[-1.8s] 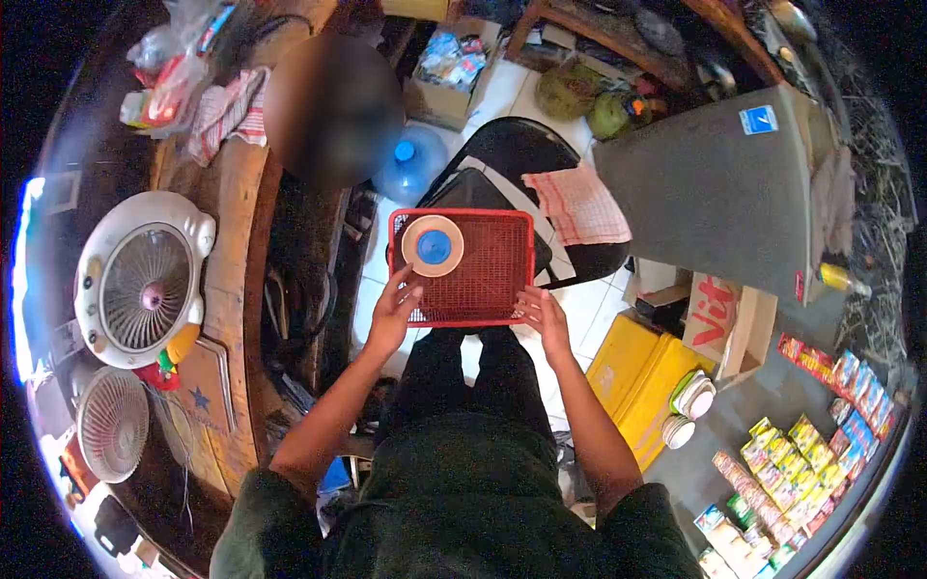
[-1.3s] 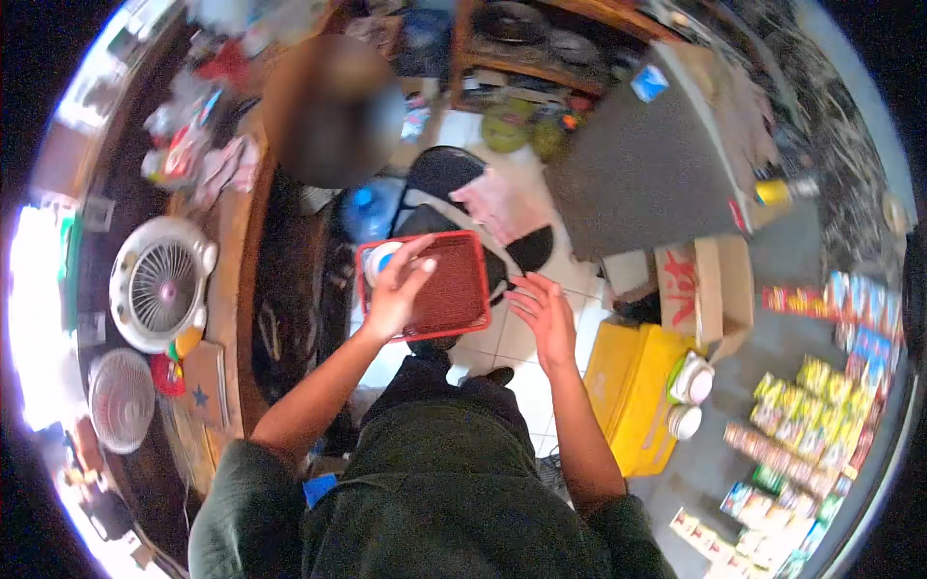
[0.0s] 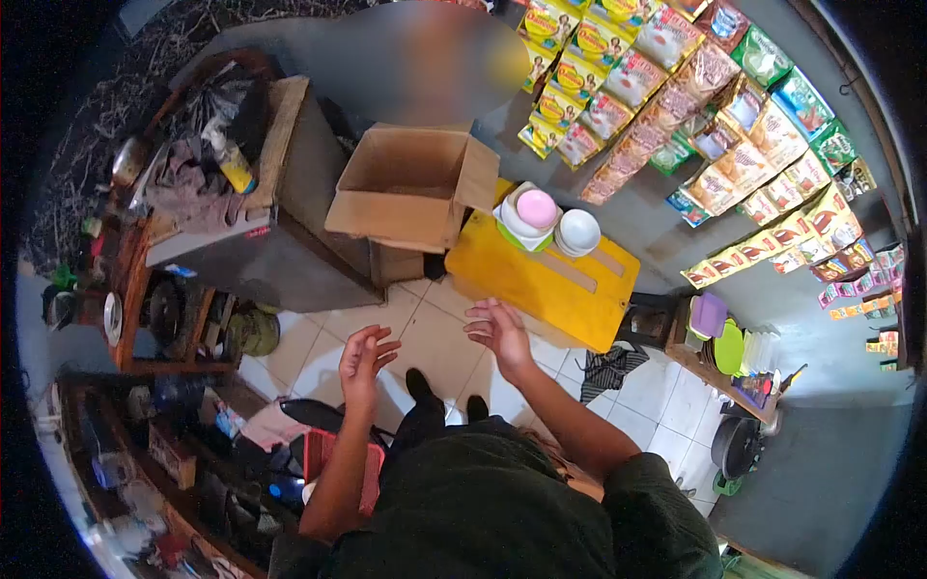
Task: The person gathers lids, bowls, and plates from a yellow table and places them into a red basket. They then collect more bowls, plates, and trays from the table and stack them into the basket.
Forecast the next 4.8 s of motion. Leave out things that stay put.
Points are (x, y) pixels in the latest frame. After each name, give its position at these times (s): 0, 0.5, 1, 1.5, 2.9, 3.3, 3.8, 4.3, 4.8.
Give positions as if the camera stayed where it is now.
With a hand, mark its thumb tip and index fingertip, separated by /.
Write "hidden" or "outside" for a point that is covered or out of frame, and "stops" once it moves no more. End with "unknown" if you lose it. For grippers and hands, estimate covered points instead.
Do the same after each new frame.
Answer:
white bowl: (579, 229) (579, 229) (579, 229) (579, 229) (548, 291) (524, 309) (512, 306) (445, 337) (367, 458)
white bowl: hidden hidden hidden hidden (580, 228) (577, 231) (600, 242) (539, 291) (396, 383)
left hand: (372, 339)/(379, 327) (413, 273)/(417, 275) (553, 284)/(546, 288) (569, 252)/(556, 249) (537, 294)/(530, 292) (510, 314)/(500, 307) (499, 315)/(491, 313) (436, 353)/(432, 350) (364, 476)/(367, 470)
right hand: (495, 300)/(481, 304) (529, 270)/(517, 270) (641, 284)/(627, 285) (614, 292)/(603, 295) (588, 254)/(581, 263) (583, 245)/(581, 251) (606, 260)/(606, 257) (551, 308)/(553, 297) (416, 389)/(412, 366)

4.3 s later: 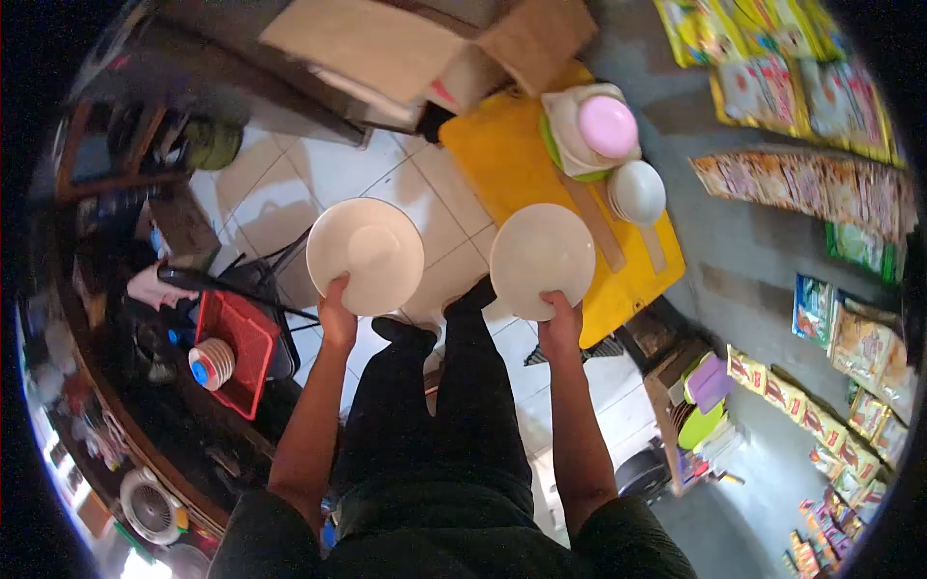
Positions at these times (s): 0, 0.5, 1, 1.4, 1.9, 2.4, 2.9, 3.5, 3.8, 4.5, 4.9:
white bowl: (365, 256) (225, 375) (218, 361) (229, 331) (220, 326) (204, 329) (204, 329) hidden hidden hidden hidden
white bowl: (542, 262) (265, 308) (207, 338) (220, 326) (220, 334) (218, 335) (220, 331) stops
left hand: (342, 276)/(345, 263) (224, 389)/(235, 376) (228, 374)/(236, 370) (242, 341)/(245, 341) (236, 339)/(243, 333) (229, 354)/(237, 352) (234, 349)/(234, 350) (238, 341)/(239, 347) (236, 340)/(234, 348) (239, 335)/(225, 338) (251, 339)/(227, 335)
right hand: (546, 293)/(559, 270) (285, 330)/(297, 287) (219, 346)/(225, 319) (232, 324)/(236, 306) (228, 338)/(235, 314) (228, 332)/(235, 314) (233, 331)/(238, 318) (238, 333)/(243, 319) (238, 334)/(244, 317) (251, 337)/(258, 328) (254, 339)/(261, 331)

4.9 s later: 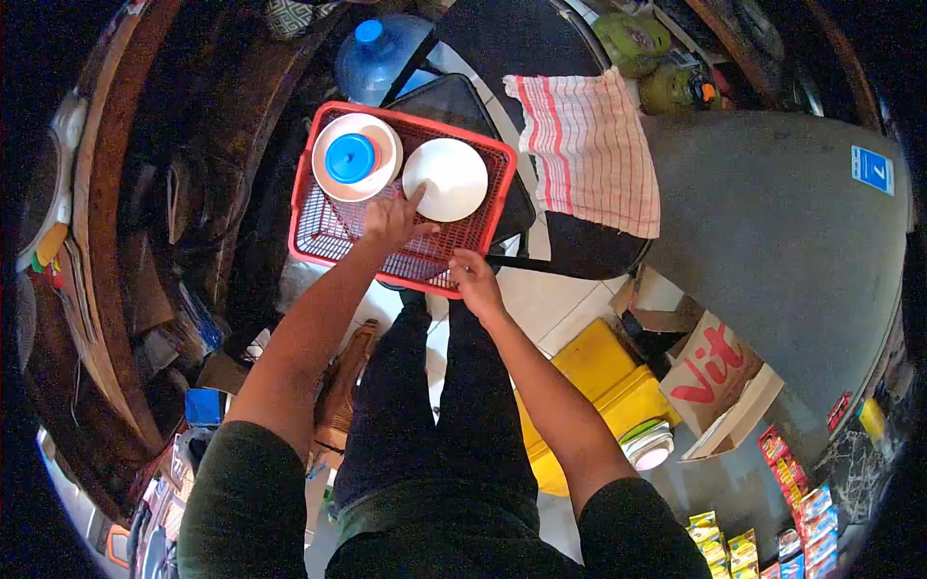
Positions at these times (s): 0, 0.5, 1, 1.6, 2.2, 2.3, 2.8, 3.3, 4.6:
left hand: (435, 235)/(426, 185) (435, 229)/(423, 183) (454, 222)/(433, 181) (462, 216)/(429, 169) (464, 234)/(430, 201) (458, 234)/(430, 203) (419, 284)/(410, 277) (415, 517)/(351, 516) (608, 568)/(594, 569)
right hand: (451, 262)/(454, 253) (454, 262)/(455, 252) (456, 263)/(456, 254) (459, 266)/(459, 256) (462, 267)/(462, 258) (461, 269)/(462, 259) (518, 317)/(518, 301) (600, 566)/(589, 547) (581, 578)/(573, 575)

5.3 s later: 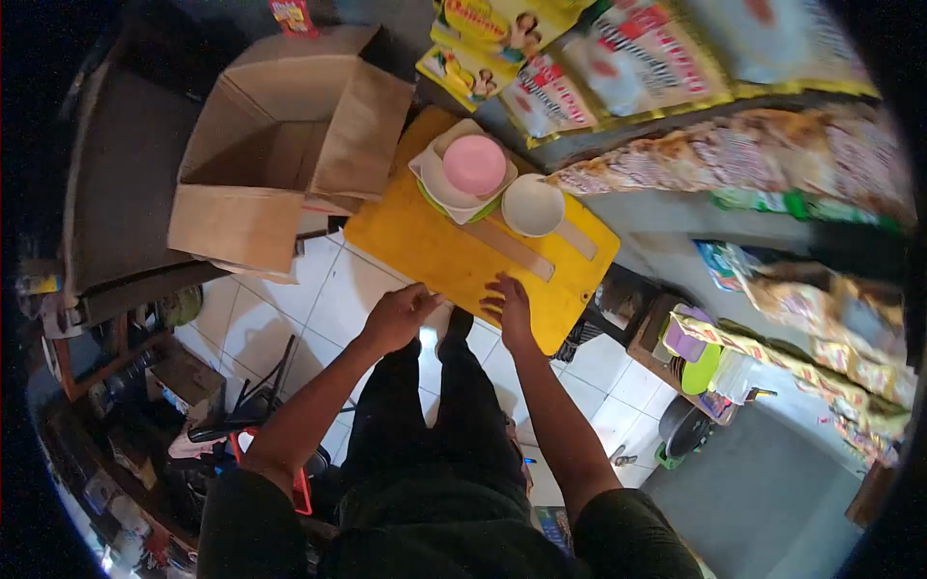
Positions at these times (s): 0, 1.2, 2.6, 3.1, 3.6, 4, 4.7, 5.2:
white bowl: (533, 206) (536, 220) (444, 321) (416, 362) (302, 469) (276, 526) (306, 521) (318, 557)
white bowl: hidden (522, 186) (551, 218) (522, 291) (457, 403) (419, 490) (350, 418) (266, 513)
left hand: (441, 298)/(422, 310) (490, 283)/(480, 282) (420, 328)/(417, 325) (391, 374)/(387, 366) (281, 495)/(280, 476) (271, 555)/(260, 535) (311, 556)/(301, 540) outside/(324, 570)
right hand: (507, 276)/(498, 280) (554, 243)/(560, 241) (564, 239)/(564, 232) (533, 309)/(535, 292) (494, 421)/(486, 372) (458, 511)/(442, 465) (397, 455)/(359, 411) (292, 545)/(271, 523)

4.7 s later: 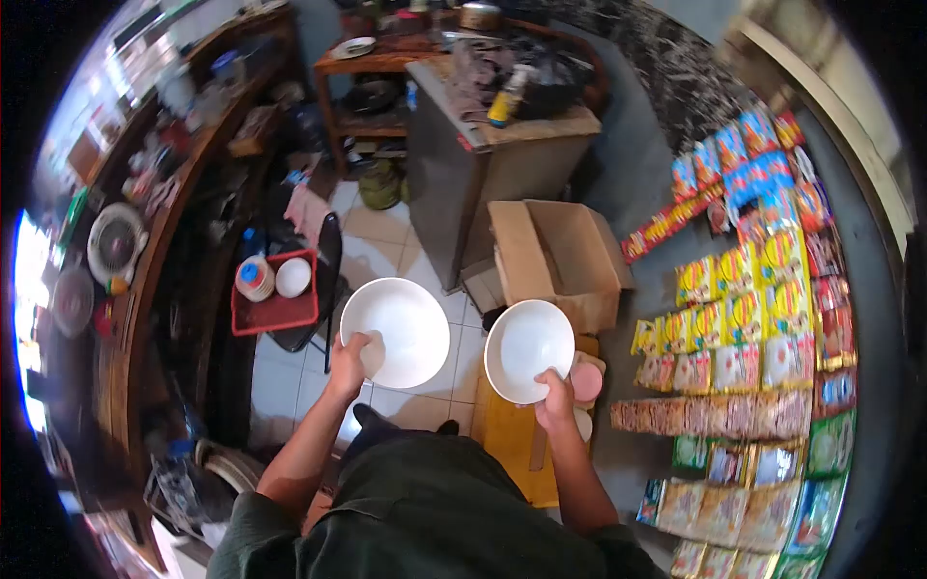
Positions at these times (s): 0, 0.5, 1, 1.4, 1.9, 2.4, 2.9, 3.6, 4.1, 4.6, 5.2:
white bowl: (394, 333) (264, 338) (179, 301) (201, 251) (235, 232) (257, 240) stops
white bowl: (529, 350) (408, 301) (316, 279) (304, 258) (306, 261) (302, 278) (304, 282) (300, 273) (299, 269) (290, 274) (290, 280)
left hand: (364, 337)/(364, 328) (279, 356)/(279, 348) (218, 339)/(222, 337) (237, 318)/(242, 321) (261, 290)/(271, 295) (274, 293)/(282, 300) (279, 289)/(281, 300) (288, 290)/(281, 297) (282, 290)/(277, 295) stops
right hand: (539, 374)/(536, 353) (416, 322)/(410, 305) (318, 292)/(322, 279) (310, 259)/(313, 256) (314, 258)/(316, 256) (312, 275)/(319, 269) (314, 278)/(322, 272) (307, 271)/(316, 266) (304, 268)/(315, 263) (298, 276)/(307, 271) (300, 285)/(307, 277)

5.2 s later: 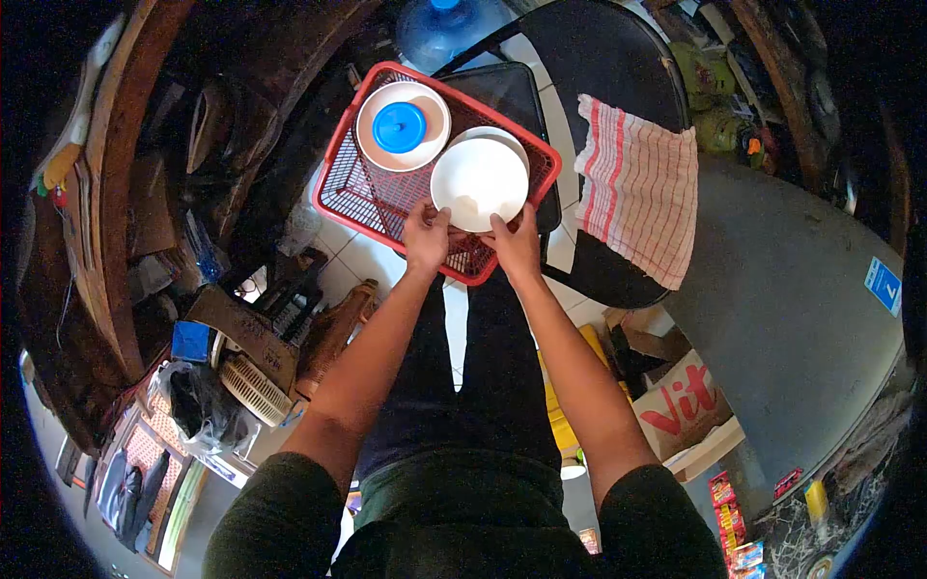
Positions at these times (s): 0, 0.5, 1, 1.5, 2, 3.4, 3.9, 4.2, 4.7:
left hand: (449, 207)/(445, 200) (455, 195)/(445, 185) (453, 194)/(441, 189) (437, 263)/(425, 258) (425, 410)/(427, 396) (571, 527)/(567, 515) (591, 473)/(592, 464) (604, 460)/(606, 448) (607, 456)/(609, 448)
right hand: (493, 217)/(513, 198) (500, 217)/(517, 197) (504, 227)/(512, 211) (534, 324)/(541, 304) (532, 529)/(544, 511) (551, 512)/(554, 500) (546, 486)/(545, 476) (560, 473)/(555, 465) (552, 464)/(547, 462)

